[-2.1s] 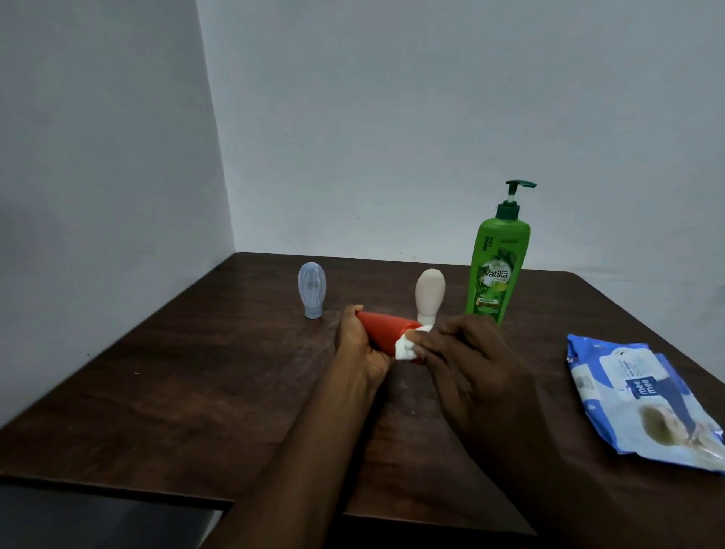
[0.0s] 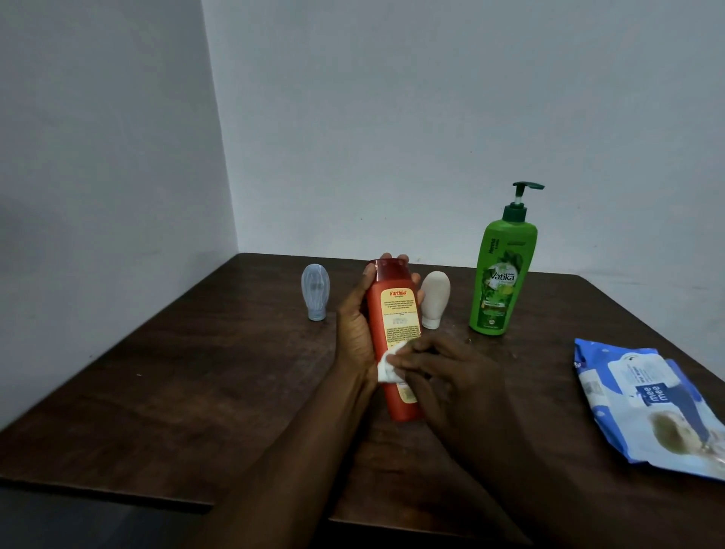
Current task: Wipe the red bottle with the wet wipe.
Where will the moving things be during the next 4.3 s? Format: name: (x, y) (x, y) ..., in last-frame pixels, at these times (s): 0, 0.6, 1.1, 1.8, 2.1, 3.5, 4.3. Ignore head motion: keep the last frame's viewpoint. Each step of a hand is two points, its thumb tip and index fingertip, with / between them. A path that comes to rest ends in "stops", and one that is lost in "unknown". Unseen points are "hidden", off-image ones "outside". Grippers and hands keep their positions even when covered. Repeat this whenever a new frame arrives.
red shampoo bottle: (397, 337) (398, 347) (392, 345) (404, 350) (412, 352) (415, 341) (419, 345)
white wet wipe: (391, 364) (391, 338) (406, 387) (393, 283) (423, 289) (452, 290) (417, 285)
left hand: (378, 268)/(402, 261) (382, 278)/(416, 285) (371, 280)/(404, 281) (390, 287)/(412, 277) (425, 310)/(422, 272) (407, 320)/(404, 283) (413, 323)/(414, 292)
right hand: (406, 368)/(396, 355) (400, 345)/(386, 333) (417, 390)/(405, 380) (403, 289)/(399, 272) (427, 288)/(429, 274) (457, 271)/(442, 263) (409, 287)/(391, 287)

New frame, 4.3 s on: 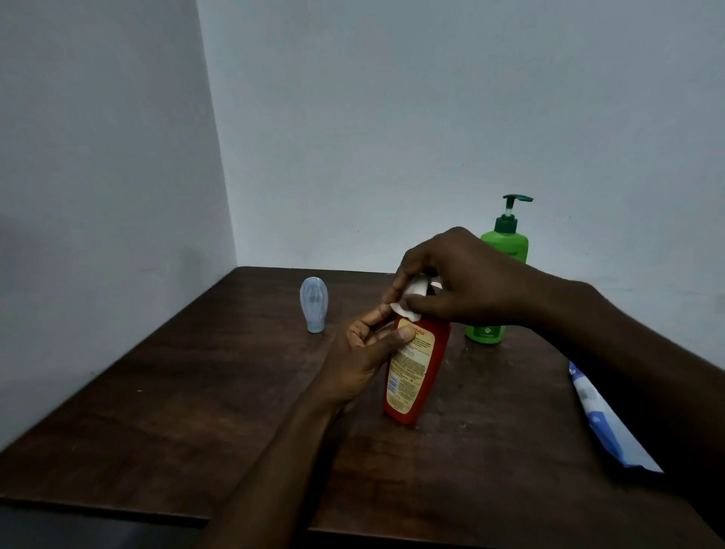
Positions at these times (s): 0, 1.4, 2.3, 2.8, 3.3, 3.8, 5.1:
red shampoo bottle: (416, 355) (415, 353) (401, 352) (399, 350) (393, 350) (386, 343) (388, 351)
white wet wipe: (412, 298) (427, 287) (399, 281) (412, 279) (383, 312) (390, 411) (404, 377)
left hand: (409, 334)/(410, 304) (402, 326)/(402, 296) (394, 306)/(408, 311) (381, 310)/(410, 315) (374, 312)/(406, 315) (360, 302)/(411, 310) (363, 305)/(412, 313)
right hand: (405, 299)/(387, 299) (443, 288)/(436, 270) (411, 294)/(411, 274) (422, 287)/(418, 272) (403, 327)/(387, 311) (405, 420)/(388, 408) (395, 404)/(403, 373)

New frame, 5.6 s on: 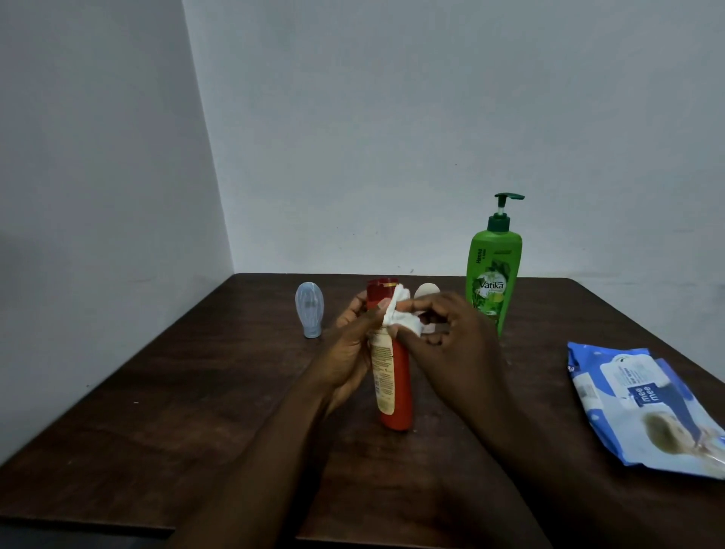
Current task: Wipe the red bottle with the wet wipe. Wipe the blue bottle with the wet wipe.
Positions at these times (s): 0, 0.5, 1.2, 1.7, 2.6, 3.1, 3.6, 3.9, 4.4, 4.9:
red shampoo bottle: (390, 355) (395, 348) (395, 342) (378, 301) (373, 290) stops
white wet wipe: (401, 314) (408, 319) (416, 367) (394, 326) (387, 322) (387, 321) (390, 317) (409, 301) (403, 307) (399, 317)
left hand: (388, 307)/(394, 293) (376, 303)/(382, 292) (387, 358)/(383, 322) (369, 317)/(366, 286) (361, 308)/(355, 281) (360, 307)/(353, 281) (353, 300)/(341, 270) (309, 307)/(287, 286) (327, 333)/(304, 313) (326, 334)/(317, 324)
right hand: (395, 327)/(402, 305) (410, 341)/(407, 320) (413, 390)/(420, 370) (385, 338)/(390, 322) (383, 325)/(387, 312) (384, 325)/(388, 310) (391, 321)/(399, 303) (410, 302)/(412, 289) (406, 307)/(412, 292) (402, 316)/(406, 299)

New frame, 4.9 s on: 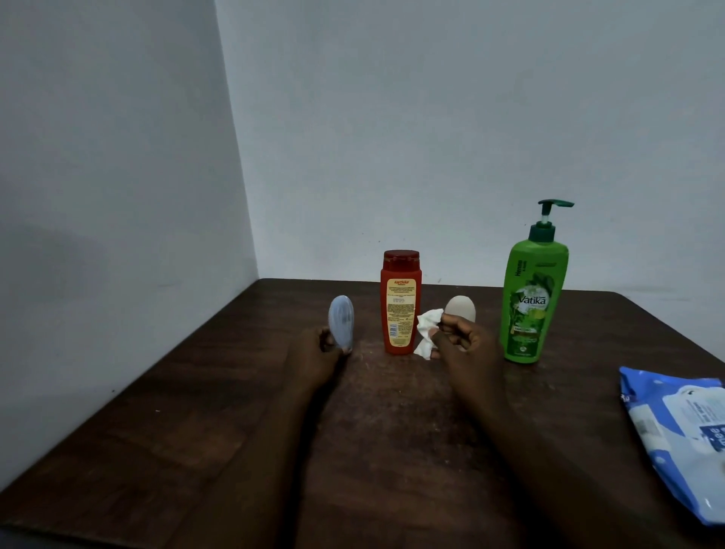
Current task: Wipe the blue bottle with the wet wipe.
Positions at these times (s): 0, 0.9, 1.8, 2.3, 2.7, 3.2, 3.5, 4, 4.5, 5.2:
white wet wipe: (428, 332) (432, 339) (450, 325) (446, 399) (451, 368) (453, 319) (450, 351) (439, 386) (440, 350) (431, 367)
small blue bottle: (341, 324) (357, 325) (446, 360) (450, 363) (447, 363) (448, 361) (442, 358) (446, 358) (445, 365) (437, 364)
left hand: (350, 345)/(340, 334) (374, 349)/(355, 332) (468, 414)/(443, 368) (448, 413)/(441, 374) (457, 415)/(448, 375) (455, 410)/(447, 371) (455, 406)/(443, 368) (447, 410)/(441, 373) (455, 409)/(442, 371) (452, 404)/(444, 372)
right hand: (432, 331)/(436, 313) (439, 338)/(443, 318) (463, 338)/(453, 315) (468, 407)/(447, 392) (469, 377)/(454, 358) (469, 317)/(457, 305) (466, 356)/(453, 339) (461, 407)/(435, 381) (456, 357)/(436, 342) (444, 388)/(424, 361)

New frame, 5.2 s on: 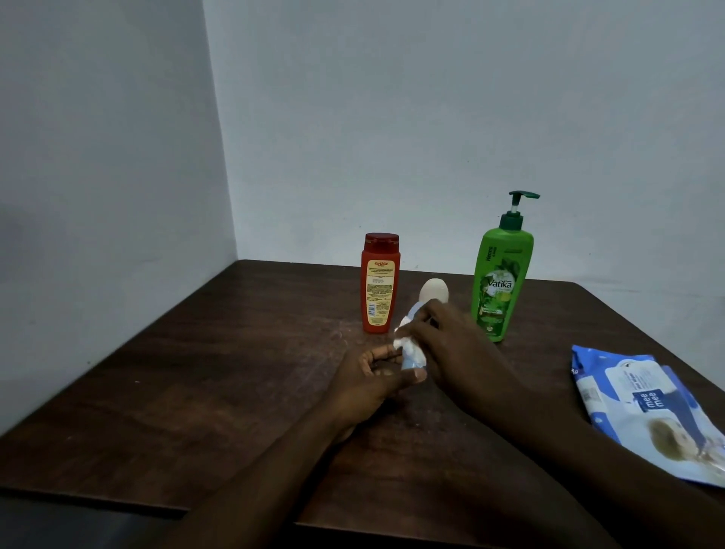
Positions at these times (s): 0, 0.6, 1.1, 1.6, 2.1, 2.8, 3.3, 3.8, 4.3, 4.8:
white wet wipe: (407, 342) (406, 352) (431, 296) (417, 344) (436, 305) (402, 322) (407, 351) (408, 295) (404, 350) (402, 332)
small blue bottle: (412, 336) (412, 324) (418, 332) (402, 321) (411, 324) (403, 325) (401, 322) (409, 328) stops
left hand: (424, 374)/(417, 346) (420, 372)/(413, 344) (422, 369)/(408, 339) (409, 361)/(402, 336) (409, 356)/(399, 327) (392, 343)/(404, 327) (394, 347)/(399, 328) (404, 354)/(403, 329) (400, 356)/(411, 333) (400, 348)/(404, 326)
right hand: (418, 361)/(400, 336) (423, 376)/(401, 347) (448, 299)/(436, 290) (424, 351)/(423, 337) (441, 314)/(439, 295) (421, 322)/(408, 308) (428, 348)/(413, 338) (423, 289)/(414, 280) (423, 358)/(399, 342) (416, 332)/(403, 321)

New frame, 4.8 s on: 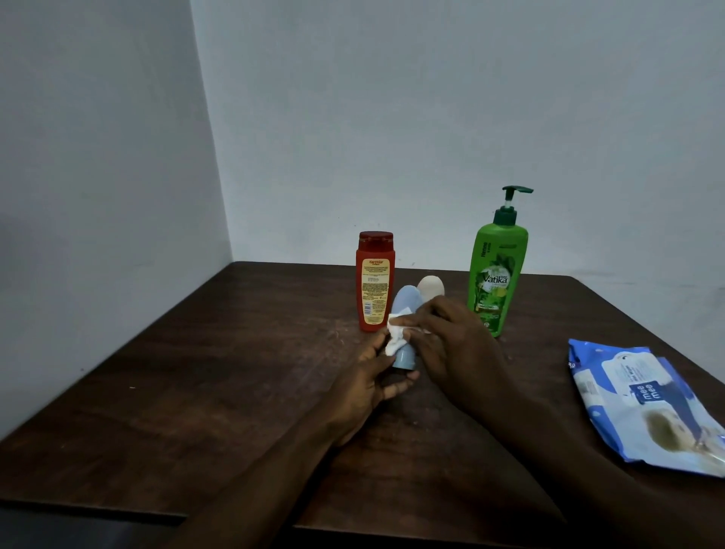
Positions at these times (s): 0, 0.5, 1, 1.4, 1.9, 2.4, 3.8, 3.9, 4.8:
white wet wipe: (398, 331) (408, 293) (400, 334) (398, 342) (408, 288) (400, 346) (397, 311) (397, 324) (401, 282)
small blue bottle: (406, 327) (405, 326) (404, 320) (400, 318) (398, 319) (396, 318) (391, 325) (391, 324) (399, 330)
left hand: (396, 347)/(400, 325) (397, 347)/(406, 323) (390, 345)/(399, 319) (387, 344)/(395, 320) (386, 343)/(398, 317) (381, 346)/(389, 323) (387, 335)/(395, 322) (386, 338)/(394, 325) (390, 337)/(392, 308)
right hand: (411, 331)/(399, 320) (421, 288)/(414, 274) (421, 342)/(410, 320) (420, 345)/(408, 324) (422, 285)/(414, 273) (417, 349)/(407, 331) (412, 314)/(403, 297) (414, 327)/(403, 312) (414, 278)/(403, 268)

